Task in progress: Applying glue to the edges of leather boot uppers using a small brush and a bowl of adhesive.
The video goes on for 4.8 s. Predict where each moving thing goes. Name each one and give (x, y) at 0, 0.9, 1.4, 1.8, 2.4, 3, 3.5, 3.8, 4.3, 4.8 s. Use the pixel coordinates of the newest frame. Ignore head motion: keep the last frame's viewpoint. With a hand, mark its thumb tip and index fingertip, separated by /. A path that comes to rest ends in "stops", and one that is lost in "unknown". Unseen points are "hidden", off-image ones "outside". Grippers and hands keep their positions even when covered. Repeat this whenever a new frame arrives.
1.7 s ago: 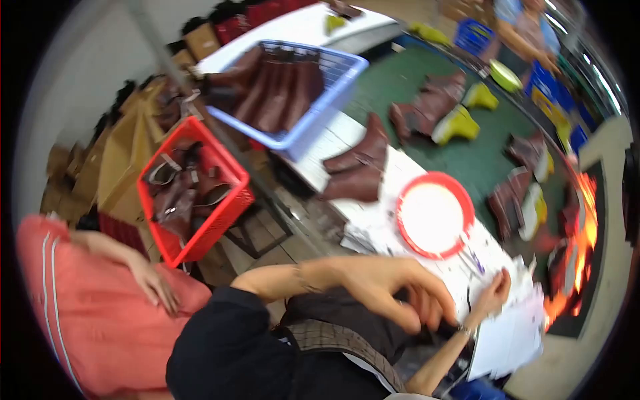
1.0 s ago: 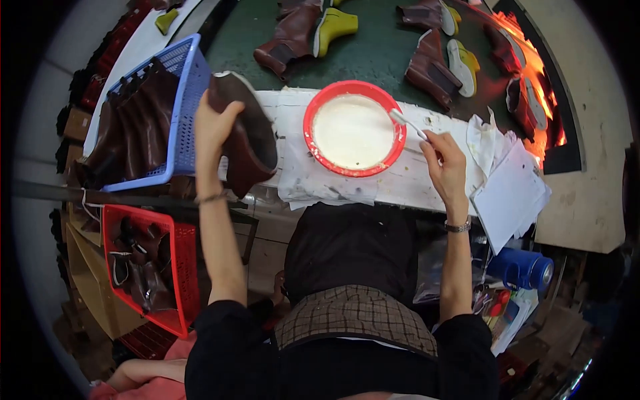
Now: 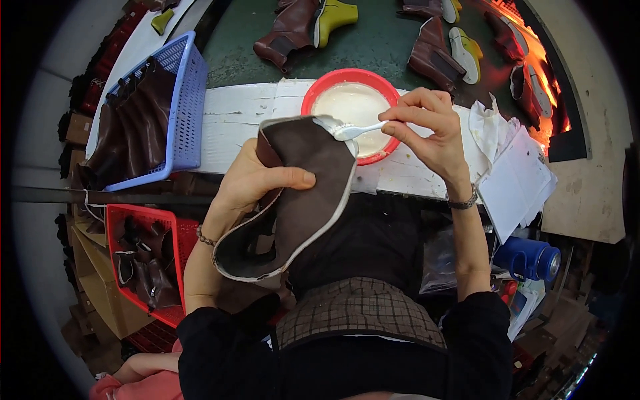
small white glue brush: (366, 129) (357, 103) (387, 117) (395, 113) (390, 54) (333, 141) (379, 103) (387, 103) (382, 94) (358, 93)
brown leather boot upper: (292, 195) (288, 190) (252, 134) (247, 130) (310, 149) (264, 82) (230, 96) (242, 142) (256, 156) (300, 178)
left hand: (313, 185)/(318, 148) (301, 172)/(304, 142) (271, 163)/(234, 103) (241, 172)/(230, 121) (285, 198)/(268, 163) (279, 129)/(212, 109) (234, 152)/(207, 128) (221, 204)/(231, 167) (229, 219)/(238, 166) (241, 222)/(252, 167)
right hand: (387, 131)/(387, 116) (373, 108)/(369, 100) (403, 128)/(406, 121) (413, 131)/(414, 126) (390, 83)/(390, 75) (370, 158)/(372, 140) (399, 122)/(403, 118) (405, 118)/(408, 115) (403, 128)/(404, 115) (378, 110)/(374, 95)

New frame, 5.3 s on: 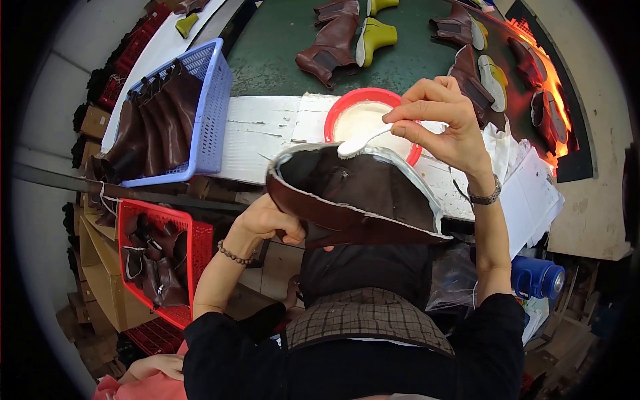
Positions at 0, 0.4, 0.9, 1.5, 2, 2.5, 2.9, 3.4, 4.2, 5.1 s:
small white glue brush: (373, 136) (371, 95) (423, 134) (422, 144) (431, 144) (431, 139) (434, 127) (429, 128) (438, 126) (420, 134)
brown leather boot upper: (350, 197) (340, 173) (264, 65) (266, 34) (239, 42) (234, 58) (249, 52) stops
brown leather boot upper: (185, 98) (185, 98) (185, 98) (185, 98) (185, 98) (185, 98) (185, 98) (179, 111) (274, 144) (280, 174)
left hand: (290, 238)/(323, 207) (296, 224)/(328, 184) (260, 96)/(283, 83) (268, 53)/(262, 55) (238, 58)/(234, 62) (231, 74)/(231, 89) (190, 160)/(191, 147) (176, 106)/(160, 101) (240, 151)/(260, 138) (274, 146)/(264, 120)
right hand: (398, 131)/(394, 119) (395, 93)/(390, 88) (435, 130)/(433, 142) (433, 136)/(432, 149) (440, 134)/(435, 147) (440, 134)/(435, 146) (447, 122)/(438, 135) (442, 124)/(436, 138) (447, 127)/(441, 140) (430, 145)/(435, 141)

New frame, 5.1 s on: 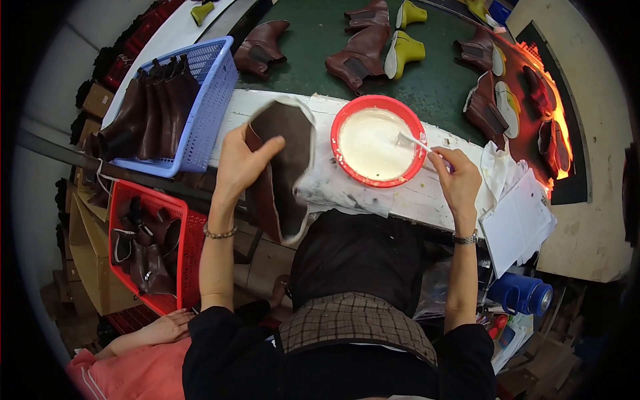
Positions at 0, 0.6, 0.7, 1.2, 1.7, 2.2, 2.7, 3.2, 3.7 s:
small white glue brush: (421, 144) (375, 147) (369, 152) (408, 143) (413, 146) (389, 149) (403, 125) (372, 176) (405, 146)
brown leather boot upper: (280, 170) (303, 186) (299, 179) (269, 136) (273, 136) (299, 124) (323, 128) (307, 97) (266, 108)
left hand: (277, 141)/(270, 115) (309, 162)/(309, 147) (304, 145)/(303, 129) (277, 100)/(263, 78) (264, 180)/(263, 127) (275, 175)/(284, 132) (300, 182)/(301, 145) (307, 137)/(277, 102) (239, 159)/(223, 134)
right hand: (430, 155)/(435, 152) (391, 156)/(394, 144) (388, 160)/(389, 149) (421, 152)/(423, 146) (427, 152)/(430, 149) (405, 159)/(405, 151) (414, 137)/(418, 124) (390, 182)/(393, 168) (419, 149)/(422, 146)

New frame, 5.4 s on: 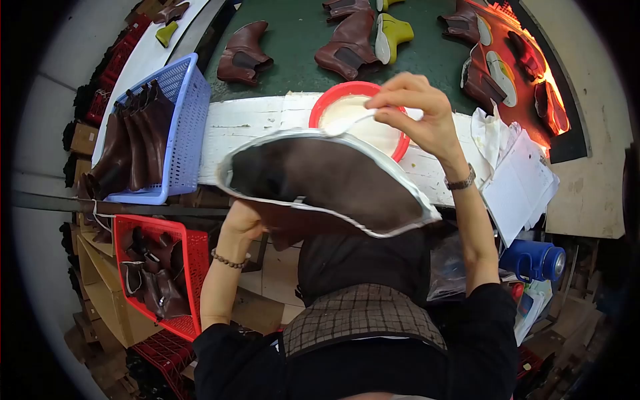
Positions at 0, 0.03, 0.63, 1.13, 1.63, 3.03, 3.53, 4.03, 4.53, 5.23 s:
small white glue brush: (358, 119) (367, 121) (414, 124) (418, 146) (420, 152) (387, 118) (390, 118) (393, 117) (382, 119) (399, 122)
brown leather boot upper: (320, 188) (317, 182) (242, 62) outside (287, 3) stops
brown leather boot upper: (157, 121) (157, 121) (157, 121) (157, 121) (157, 121) hidden hidden hidden (244, 160) (293, 173)
left hand: (281, 197)/(283, 176) (276, 184)/(274, 167) (250, 118)/(263, 85) (270, 17)/(269, 15) (254, 17)/outside unknown
right hand: (374, 123)/(368, 113) (385, 124)/(380, 114) (430, 123)/(425, 131) (429, 134)/(424, 145) (428, 136)/(424, 147) (407, 117)/(408, 134) (406, 116)/(405, 133) (409, 116)/(407, 133) (397, 118)/(401, 132) (416, 132)/(419, 125)

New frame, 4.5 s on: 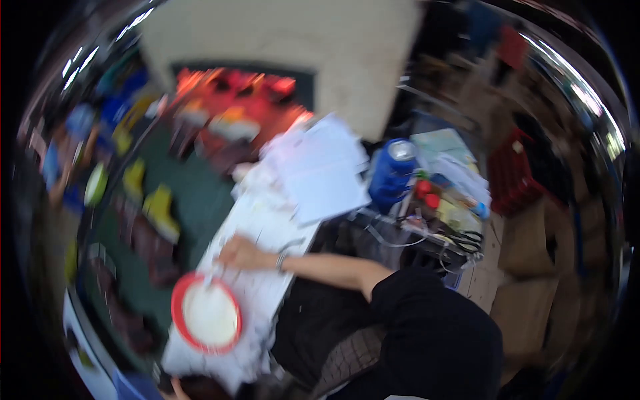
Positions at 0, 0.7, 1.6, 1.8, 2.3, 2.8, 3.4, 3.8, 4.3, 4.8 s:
small white glue brush: (213, 273) (211, 276) (204, 281) (219, 277) (219, 267) (190, 288) (200, 317) (191, 313) (219, 279) (193, 291)
brown leather boot upper: (195, 387) (208, 377) (179, 380) (192, 369) (180, 370) (181, 346) (142, 337) (135, 335) (161, 350) (197, 360)
left hand: (171, 375)/(158, 370) (208, 369)/(196, 360) (174, 365)/(155, 361) (215, 371)/(171, 368) (213, 389)/(173, 375) (232, 375)/(187, 368) (186, 352)/(143, 355) (172, 344)/(138, 353) (191, 381)/(165, 374) (219, 397)/(209, 393)
right hand: (217, 261)/(230, 262) (222, 268)/(219, 262) (213, 277)/(211, 270) (224, 271)/(221, 264) (229, 262)/(230, 256) (201, 286)/(197, 280) (209, 311)/(200, 306) (200, 302)/(189, 298) (222, 268)/(222, 262) (200, 288)/(193, 282)

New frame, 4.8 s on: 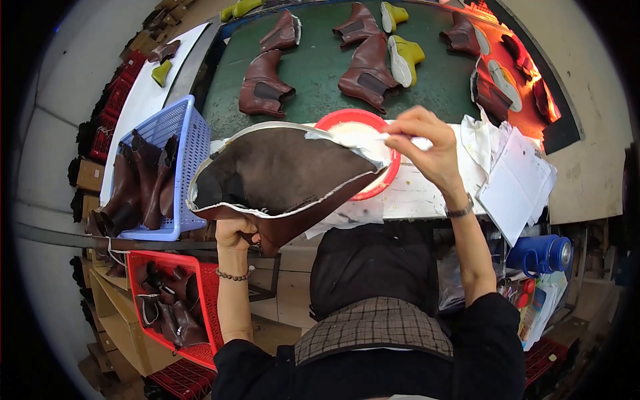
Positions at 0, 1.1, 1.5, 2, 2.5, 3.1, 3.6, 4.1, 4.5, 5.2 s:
small white glue brush: (378, 137) (358, 133) (357, 141) (315, 165) (416, 128) (407, 150) stops
brown leather boot upper: (280, 180) (300, 204) (316, 213) (356, 233) (232, 178) (232, 168) (217, 159) stops
left hand: (248, 225)/(247, 213) (255, 245)/(268, 227) (265, 250)/(284, 221) (299, 262)/(331, 241) (235, 220)/(251, 192) (247, 197)/(224, 192) (145, 145)/(109, 81) (151, 12)/outside outside outside
right hand: (388, 142)/(389, 132) (381, 134)/(382, 123) (379, 137)/(379, 128) (337, 154)/(333, 144) (423, 120)/(423, 129) (421, 134)/(416, 134) stops

